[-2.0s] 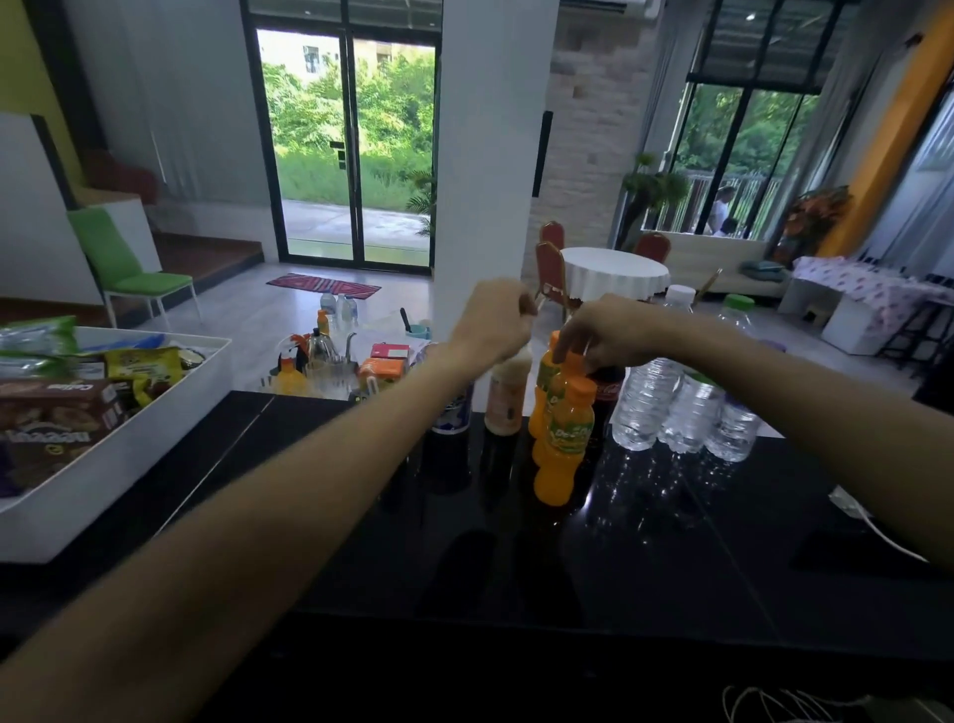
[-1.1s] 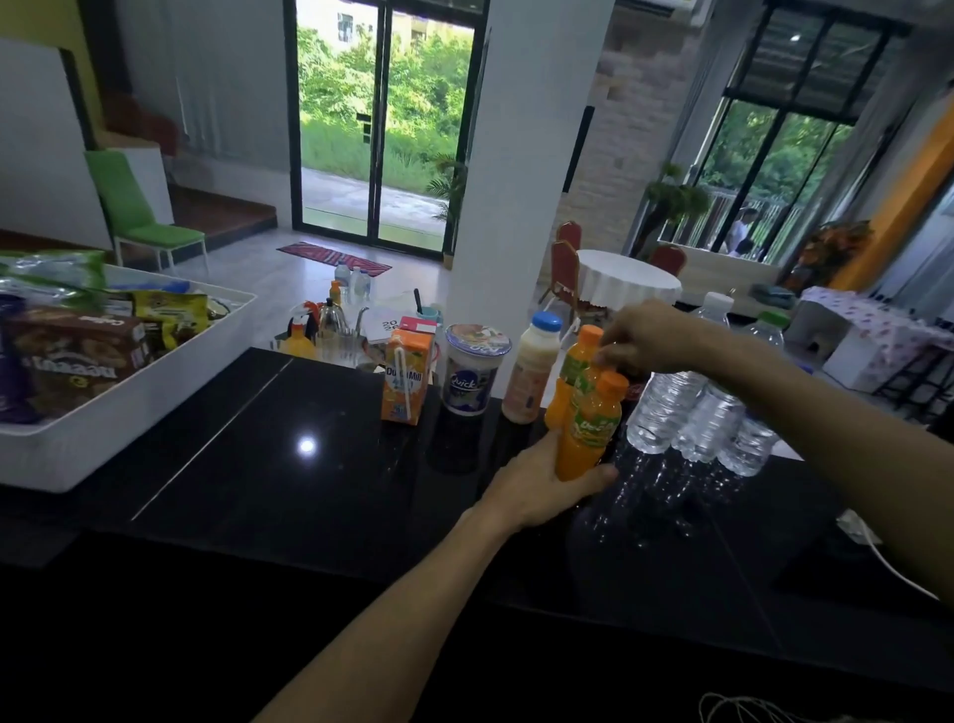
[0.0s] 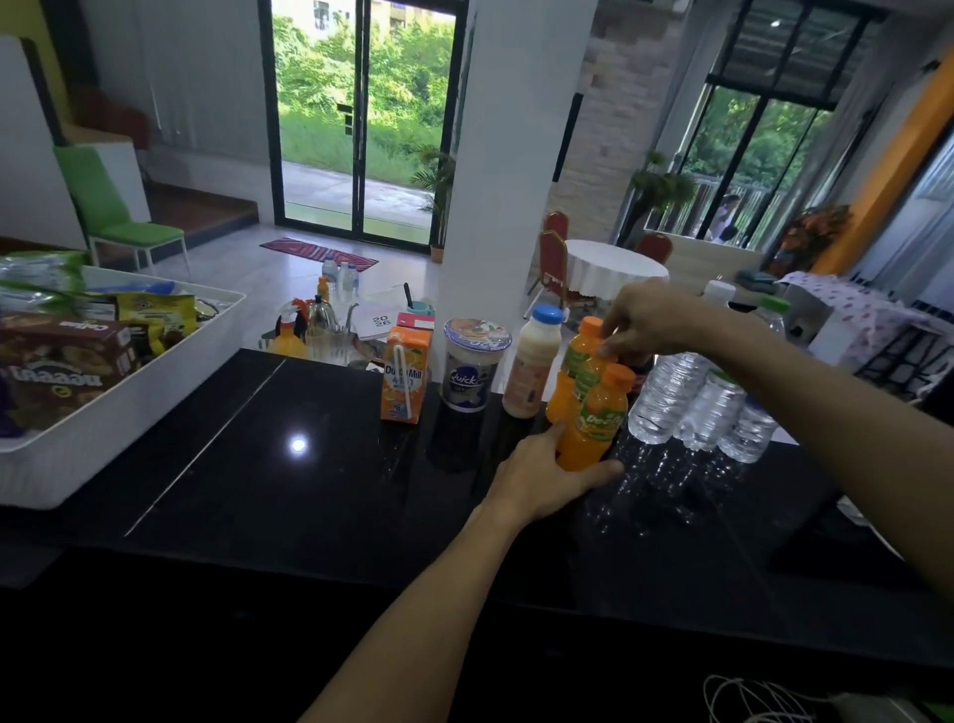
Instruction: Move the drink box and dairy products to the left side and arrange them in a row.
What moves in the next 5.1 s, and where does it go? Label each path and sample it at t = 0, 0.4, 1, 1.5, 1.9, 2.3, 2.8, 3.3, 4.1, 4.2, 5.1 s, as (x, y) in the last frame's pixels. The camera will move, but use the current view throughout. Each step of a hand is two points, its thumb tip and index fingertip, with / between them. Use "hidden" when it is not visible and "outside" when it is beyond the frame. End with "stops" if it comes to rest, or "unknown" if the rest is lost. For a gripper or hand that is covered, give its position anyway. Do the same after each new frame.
left hand: (626, 462)/(592, 435) (625, 464)/(590, 432) (616, 469)/(584, 432) (609, 463)/(551, 412) (606, 467)/(553, 416) (605, 469)/(555, 416) (601, 487)/(567, 419) (579, 463)/(574, 448) (565, 457)/(568, 418) stops
right hand: (595, 347)/(602, 336) (597, 348)/(599, 332) (609, 367)/(593, 343) (616, 378)/(607, 366) (601, 366)/(636, 367) (608, 377)/(634, 375) (596, 490)/(608, 446) (581, 485)/(601, 462) (567, 474)/(588, 438) (567, 475)/(586, 441) (569, 483)/(596, 462)

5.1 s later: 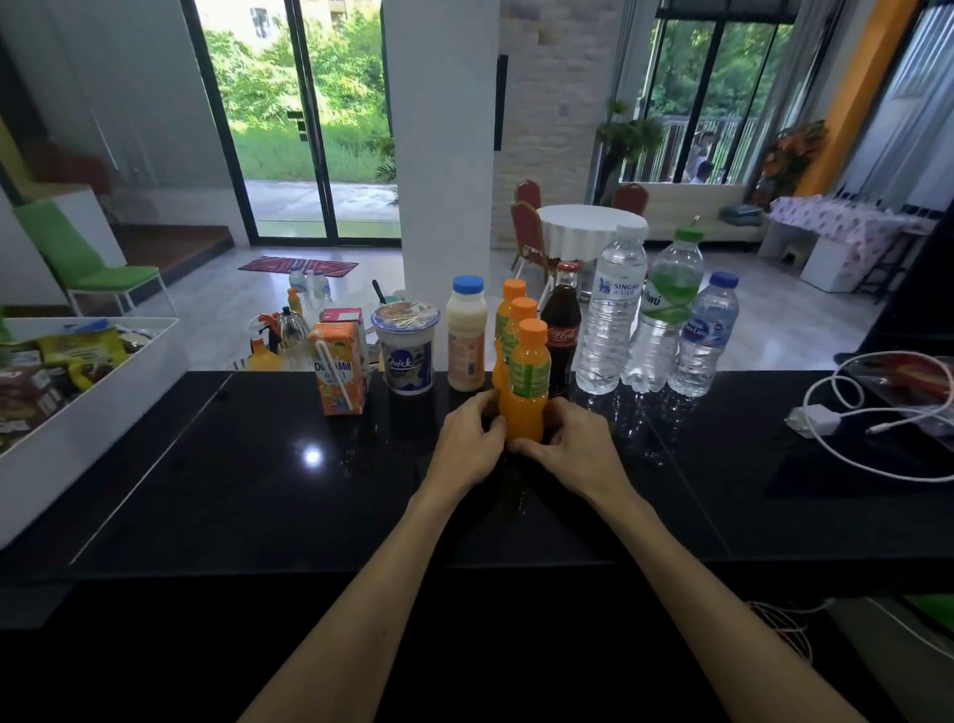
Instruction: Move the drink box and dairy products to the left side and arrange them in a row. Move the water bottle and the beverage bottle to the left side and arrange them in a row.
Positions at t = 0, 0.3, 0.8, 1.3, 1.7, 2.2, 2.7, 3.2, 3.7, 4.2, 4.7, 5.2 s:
left hand: (502, 415)/(501, 385) (500, 417)/(498, 389) (518, 268)/(520, 258) (607, 257)/(568, 244) (588, 257)/(566, 262) (573, 277)/(572, 269) (572, 277)/(579, 266) (573, 275)/(578, 265) (571, 274)/(576, 261) (567, 276)/(574, 267) (564, 272)/(571, 263) (614, 194)/(605, 195)
right hand: (507, 445)/(535, 421) (506, 446)/(532, 419) (616, 315)/(618, 292) (615, 221)/(619, 217) (616, 234)/(625, 223) (621, 228)/(628, 218) (625, 236)/(622, 220) (614, 248)/(613, 235) (593, 239)/(628, 226) (598, 241)/(630, 220) (602, 241)/(632, 221) (662, 206)/(693, 209)

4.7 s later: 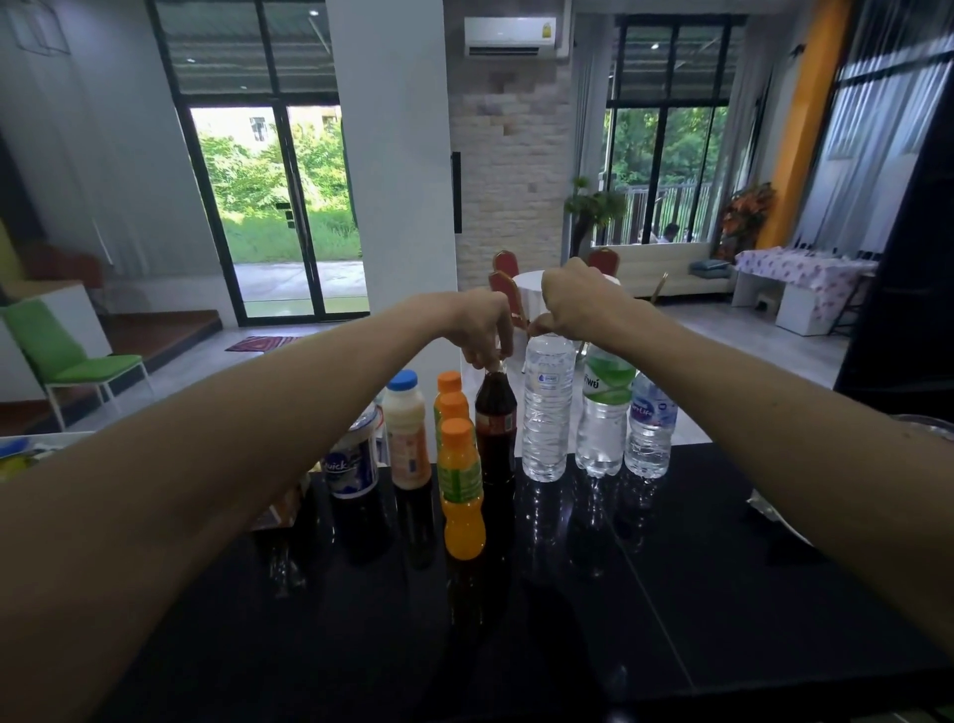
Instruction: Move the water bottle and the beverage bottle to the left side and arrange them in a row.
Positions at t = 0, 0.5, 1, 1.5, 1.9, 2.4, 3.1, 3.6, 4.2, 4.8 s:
left hand: (496, 361)/(506, 351) (536, 285)/(530, 285) (668, 318)/(619, 303) (646, 322)/(618, 316) (630, 328)/(619, 319) (624, 332)/(620, 304) (621, 335)/(619, 303) (622, 333)/(618, 299) (621, 330)/(613, 314) (621, 329)/(609, 319)
right hand: (529, 331)/(555, 311) (583, 294)/(613, 296) (655, 358)/(650, 350) (657, 359)/(650, 353) (657, 365)/(651, 351) (632, 361)/(663, 350) (633, 371)/(660, 350) (642, 367)/(661, 350) (653, 377)/(646, 362) (655, 369)/(645, 351)

